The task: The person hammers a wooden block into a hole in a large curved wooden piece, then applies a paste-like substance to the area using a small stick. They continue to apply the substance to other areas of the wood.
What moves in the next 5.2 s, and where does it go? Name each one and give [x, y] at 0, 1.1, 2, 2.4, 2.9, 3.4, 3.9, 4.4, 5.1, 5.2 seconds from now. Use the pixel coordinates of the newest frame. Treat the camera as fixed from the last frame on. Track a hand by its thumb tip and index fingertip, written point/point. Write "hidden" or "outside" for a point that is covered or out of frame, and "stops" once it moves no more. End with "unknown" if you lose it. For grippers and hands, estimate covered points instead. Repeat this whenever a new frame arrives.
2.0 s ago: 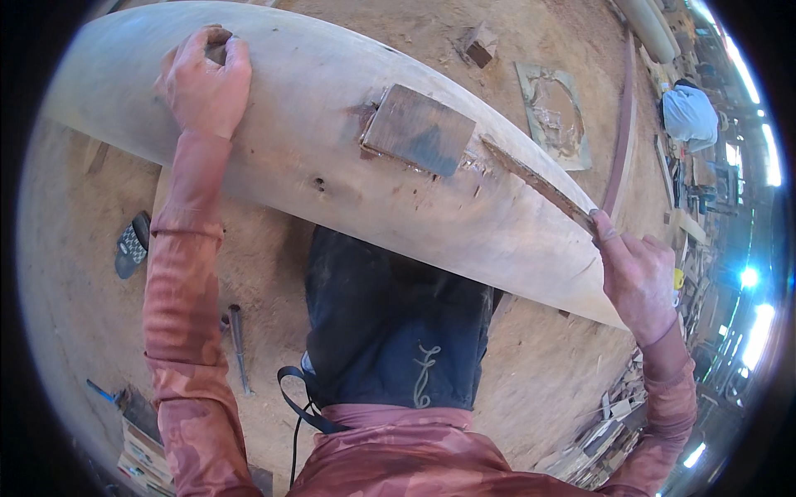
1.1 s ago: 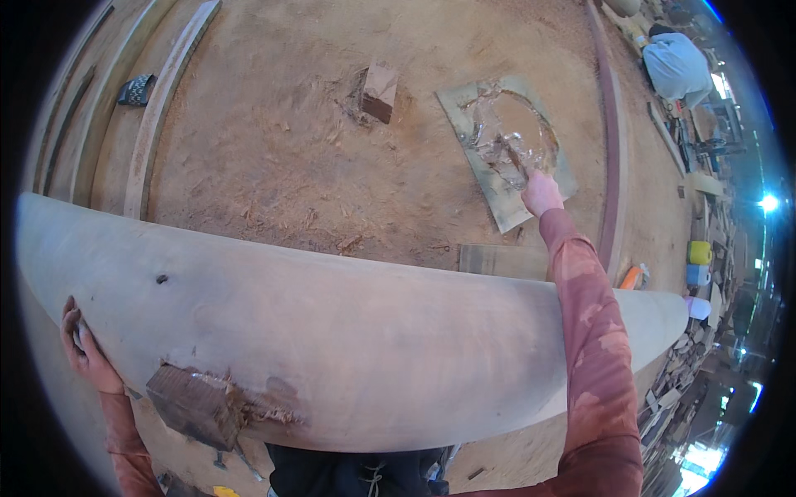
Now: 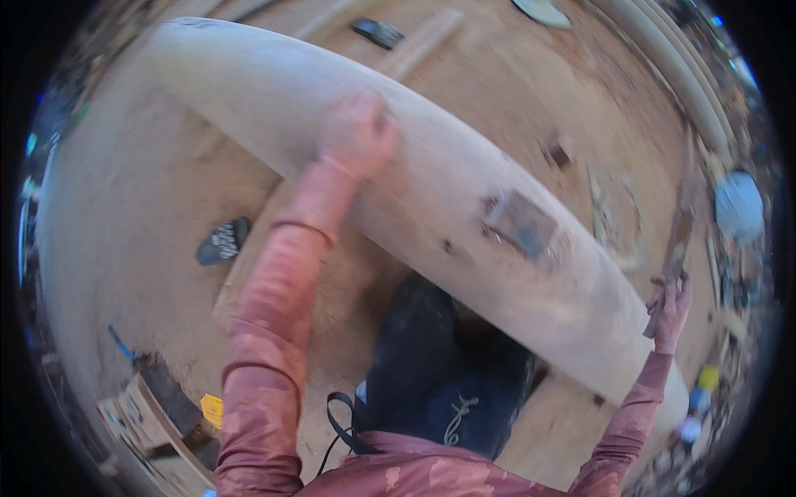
flat wooden spreading stick: [675, 255] [504, 300] [480, 294] [473, 317] [656, 371] [576, 476] [562, 467] [608, 462] [679, 371] [724, 376]
left hand: [389, 118]/[382, 101] [363, 100]/[358, 85] [361, 98]/[356, 83] [361, 98]/[356, 82] [345, 104]/[347, 86] [430, 223]/[426, 185] [605, 324]/[630, 294] [567, 391]/[565, 391] [603, 346]/[611, 310] [604, 348]/[610, 313]
right hand: [674, 286]/[673, 275] [535, 373]/[530, 334] [494, 369]/[495, 324] [499, 387]/[501, 343] [613, 427]/[629, 401] [553, 475]/[564, 475] [532, 473]/[540, 466] [581, 471]/[584, 466] [676, 407]/[672, 398] [713, 404]/[711, 395]

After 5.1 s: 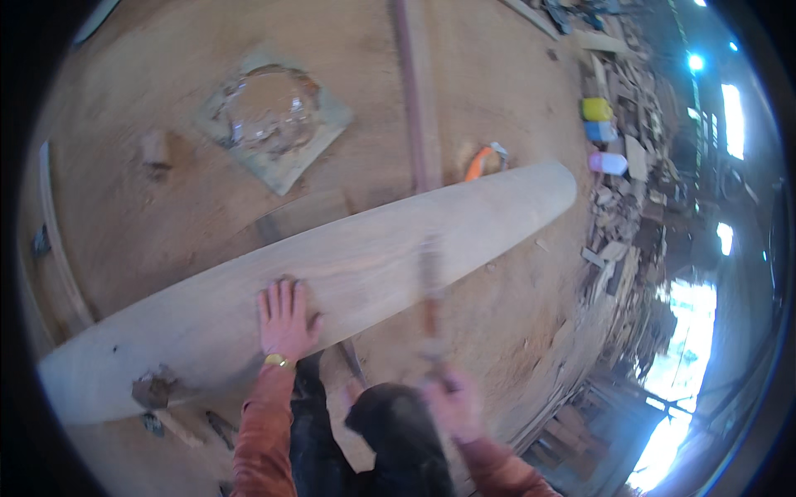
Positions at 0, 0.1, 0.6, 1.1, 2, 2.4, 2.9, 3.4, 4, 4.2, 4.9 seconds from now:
flat wooden spreading stick: [432, 304] [540, 284] [558, 133] [495, 93] hidden hidden [33, 248] [66, 308] [100, 346] [104, 349] [96, 333]
square mixing sheet with brown paste: [272, 118] [272, 118] [272, 118] [274, 113] [106, 181] [61, 241] [63, 241] [77, 239] stops
left hand: [317, 319]/[296, 283] [321, 320]/[299, 285] [282, 249]/[278, 245] [285, 184]/[280, 200] [150, 131]/[173, 136] [66, 187]/[81, 178] [78, 194]/[82, 193] [145, 234]/[148, 240] [162, 212]/[164, 219] stops
right hand: [426, 381]/[423, 361] [511, 357]/[513, 329] [544, 179]/[545, 165] [512, 120]/[509, 124] unknown

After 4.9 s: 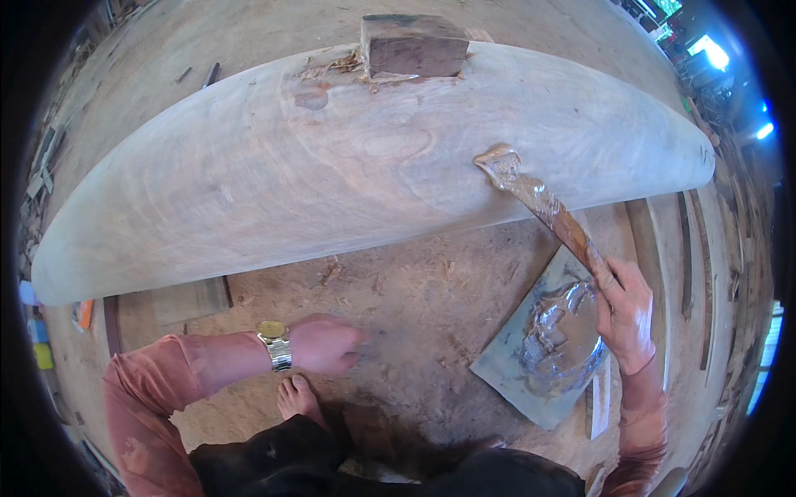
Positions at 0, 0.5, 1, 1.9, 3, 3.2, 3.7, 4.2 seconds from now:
flat wooden spreading stick: [553, 214] [538, 213] [502, 232] [502, 234] [558, 192] [558, 211] [536, 212] [533, 261]
right hand: [602, 288]/[592, 250] [563, 315]/[562, 269] [541, 331]/[536, 286] [539, 311]/[532, 277] [606, 249]/[592, 218] [607, 278]/[601, 247] [567, 313]/[566, 265] [568, 332]/[560, 296]

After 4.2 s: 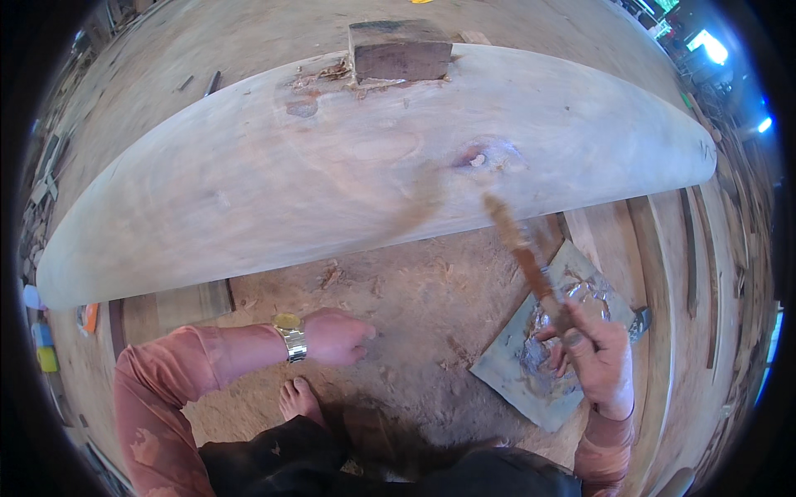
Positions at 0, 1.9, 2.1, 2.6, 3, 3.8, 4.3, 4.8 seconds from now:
flat wooden spreading stick: [527, 261] [535, 192] [541, 182] [556, 185] [516, 153] [442, 215] [404, 207] [392, 261]
left hand: [359, 353]/[359, 341] [155, 172]/[146, 141] [150, 175]/[143, 141] [152, 163]/[146, 131] [155, 165]/[150, 131] [97, 180]/[84, 166] [103, 197]/[95, 179] [100, 200]/[97, 182]
right hand: [563, 332]/[556, 296] [597, 226]/[567, 186] [605, 204]/[567, 166] [664, 218]/[618, 171] [626, 178]/[574, 137] [559, 290]/[521, 238] [387, 306]/[400, 234] [280, 391]/[337, 314]

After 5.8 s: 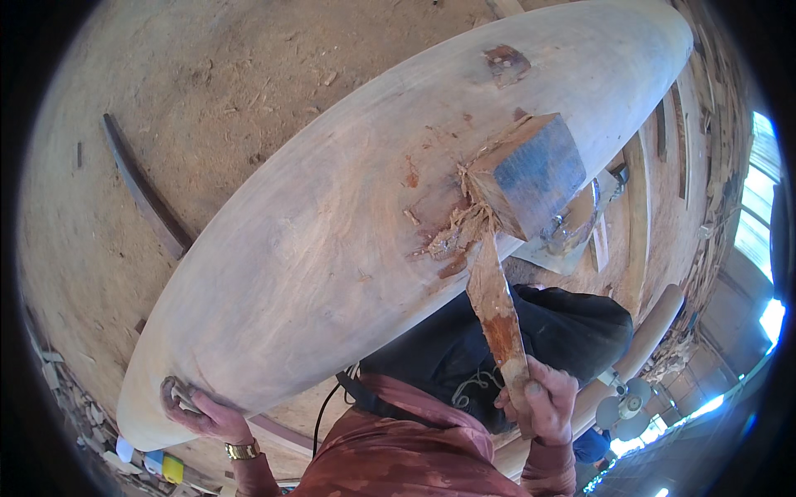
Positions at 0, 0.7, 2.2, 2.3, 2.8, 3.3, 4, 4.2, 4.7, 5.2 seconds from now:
flat wooden spreading stick: [500, 323] [492, 285] [609, 346] [635, 326] [628, 308] [632, 300] [631, 310] [628, 310] [642, 296] [643, 300]
square mixing sheet with brown paste: [572, 224] [572, 224] [572, 224] [572, 224] [565, 202] [552, 200] [547, 193] [566, 209] [640, 204] [693, 221]
left hand: [186, 391]/[166, 381] [189, 392]/[165, 379] [175, 379]/[145, 382] [285, 378]/[233, 379] [517, 217]/[495, 203] [497, 226]/[484, 222] [488, 217]/[484, 215] [517, 228]/[516, 221] [641, 204]/[626, 181] [691, 231]/[687, 222]
right hand: [528, 383]/[517, 354] [512, 399]/[520, 350] [608, 358]/[601, 335] [624, 343]/[628, 318] [620, 324]/[622, 308] [619, 323]/[620, 305] [616, 339]/[614, 316] [621, 338]/[618, 315] [631, 323]/[630, 305] [633, 306]/[633, 300]

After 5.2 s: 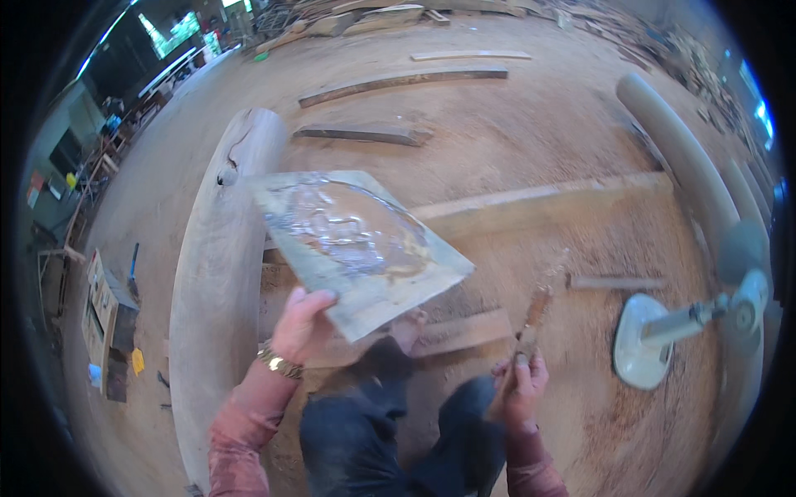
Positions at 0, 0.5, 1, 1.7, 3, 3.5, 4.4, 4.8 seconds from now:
flat wooden spreading stick: [535, 317] [487, 160] [508, 75] [391, 136] [355, 160] [295, 217] [312, 189] [291, 214]
square mixing sheet with brown paste: [354, 242] [387, 174] [353, 118] [355, 126] [393, 201] stops
left hand: [330, 295]/[343, 274] [406, 213]/[408, 203] [369, 138]/[373, 131] [363, 158]/[361, 154] [367, 284]/[366, 283] [372, 265]/[375, 264] [376, 260]/[379, 259] [373, 253]/[374, 251]
right hand: [520, 359]/[515, 349] [488, 166]/[491, 164] [523, 92]/[527, 91] [418, 137]/[403, 130] [389, 158]/[377, 154] [324, 203]/[303, 206] [343, 182]/[330, 183] [320, 211]/[309, 208]

